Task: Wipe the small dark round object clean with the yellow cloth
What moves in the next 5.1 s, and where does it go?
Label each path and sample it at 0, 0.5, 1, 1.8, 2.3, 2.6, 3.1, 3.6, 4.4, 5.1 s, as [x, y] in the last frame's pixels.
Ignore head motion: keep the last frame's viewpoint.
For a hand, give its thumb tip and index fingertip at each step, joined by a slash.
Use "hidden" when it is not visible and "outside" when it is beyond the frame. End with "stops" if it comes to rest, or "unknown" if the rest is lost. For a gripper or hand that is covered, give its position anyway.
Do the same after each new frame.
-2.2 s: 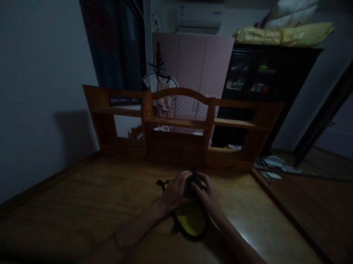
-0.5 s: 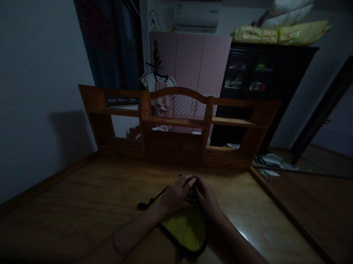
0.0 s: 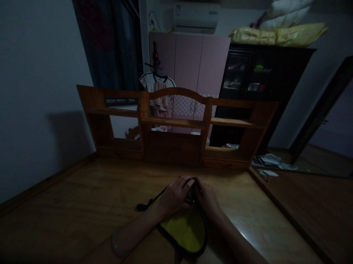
small dark round glass object: [190, 194] [190, 193] [189, 192] [189, 192] [189, 191] [188, 186] [184, 181] [187, 184] [189, 187] [190, 186]
yellow cloth with black trim: [182, 221] [181, 221] [180, 220] [180, 218] [175, 221] [174, 213] [177, 204] stops
left hand: [195, 205]/[195, 181] [194, 205]/[194, 180] [193, 203]/[194, 180] [192, 205]/[194, 182] [193, 206]/[195, 183] [190, 197]/[190, 177] [189, 190]/[184, 171] [187, 194]/[187, 171] [189, 198]/[192, 174] [190, 197]/[191, 174]
right hand: [195, 186]/[191, 181] [196, 186]/[193, 185] [195, 187]/[192, 184] [195, 188]/[192, 182] [193, 193]/[189, 184] [191, 187]/[190, 178] [195, 181]/[191, 178] [195, 182]/[188, 183] [192, 187]/[189, 178] [193, 183]/[189, 180]

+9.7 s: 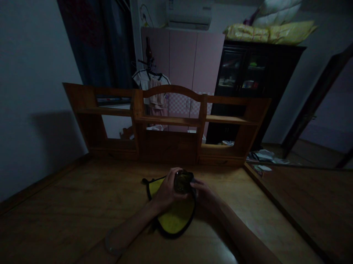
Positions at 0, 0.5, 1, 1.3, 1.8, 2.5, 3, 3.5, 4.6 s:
right hand: [192, 186]/[186, 178] [191, 181]/[187, 179] [192, 180]/[187, 180] [192, 178]/[186, 184] [192, 180]/[186, 182] stops

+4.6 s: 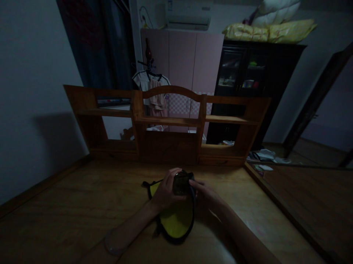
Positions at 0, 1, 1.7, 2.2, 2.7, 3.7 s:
small dark round glass object: [181, 183] [181, 183] [182, 183] [185, 190] [185, 190] [184, 183]
left hand: [186, 194]/[182, 171] [188, 193]/[182, 170] [187, 194]/[184, 172] [189, 202]/[191, 178] [186, 200]/[190, 178] [186, 193]/[185, 172]
right hand: [191, 182]/[187, 183] [192, 178]/[187, 184] [190, 182]/[187, 184] [187, 188]/[187, 188] [190, 185]/[191, 193] [193, 183]/[188, 179]

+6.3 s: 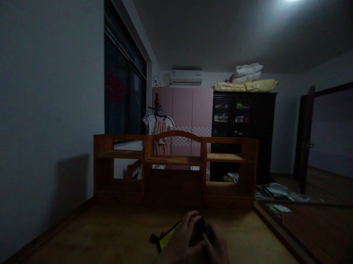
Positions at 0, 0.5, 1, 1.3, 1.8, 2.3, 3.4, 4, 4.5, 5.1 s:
small dark round glass object: [197, 232] [197, 230] [194, 232] [195, 234] [196, 236] [194, 236] [190, 229] [191, 229] [194, 235] [194, 236]
yellow cloth with black trim: [174, 245] [178, 250] [182, 255] [185, 259] outside outside outside [192, 262] outside outside
left hand: [203, 245]/[202, 218] [189, 238]/[197, 219] [194, 243]/[194, 217] [198, 247]/[193, 217] [201, 253]/[197, 221] [199, 251]/[194, 220] [196, 239]/[186, 214] [197, 240]/[189, 217] [203, 250]/[194, 222] [203, 251]/[195, 222]

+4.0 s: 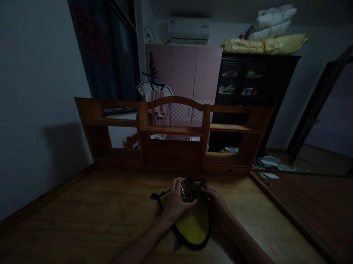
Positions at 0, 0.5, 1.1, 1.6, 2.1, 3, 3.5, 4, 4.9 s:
small dark round glass object: [189, 191] [192, 196] [192, 197] [194, 200] [194, 201] [193, 198] [195, 201] stops
yellow cloth with black trim: [189, 216] [188, 217] [188, 218] [186, 220] [187, 221] [187, 222] [185, 224] [184, 229] [182, 223]
left hand: [195, 199]/[187, 181] [200, 207]/[193, 185] [200, 207]/[194, 185] [198, 213]/[197, 187] [199, 214]/[197, 188] [197, 209]/[194, 185] [198, 212]/[196, 187] [200, 215]/[200, 191] [195, 210]/[200, 191]
right hand: [203, 190]/[196, 188] [200, 192]/[195, 186] [199, 195]/[195, 187] [199, 199]/[195, 181] [200, 195]/[194, 186] [198, 194]/[194, 189] [199, 195]/[195, 192] [199, 199]/[195, 191] [200, 198]/[196, 193]

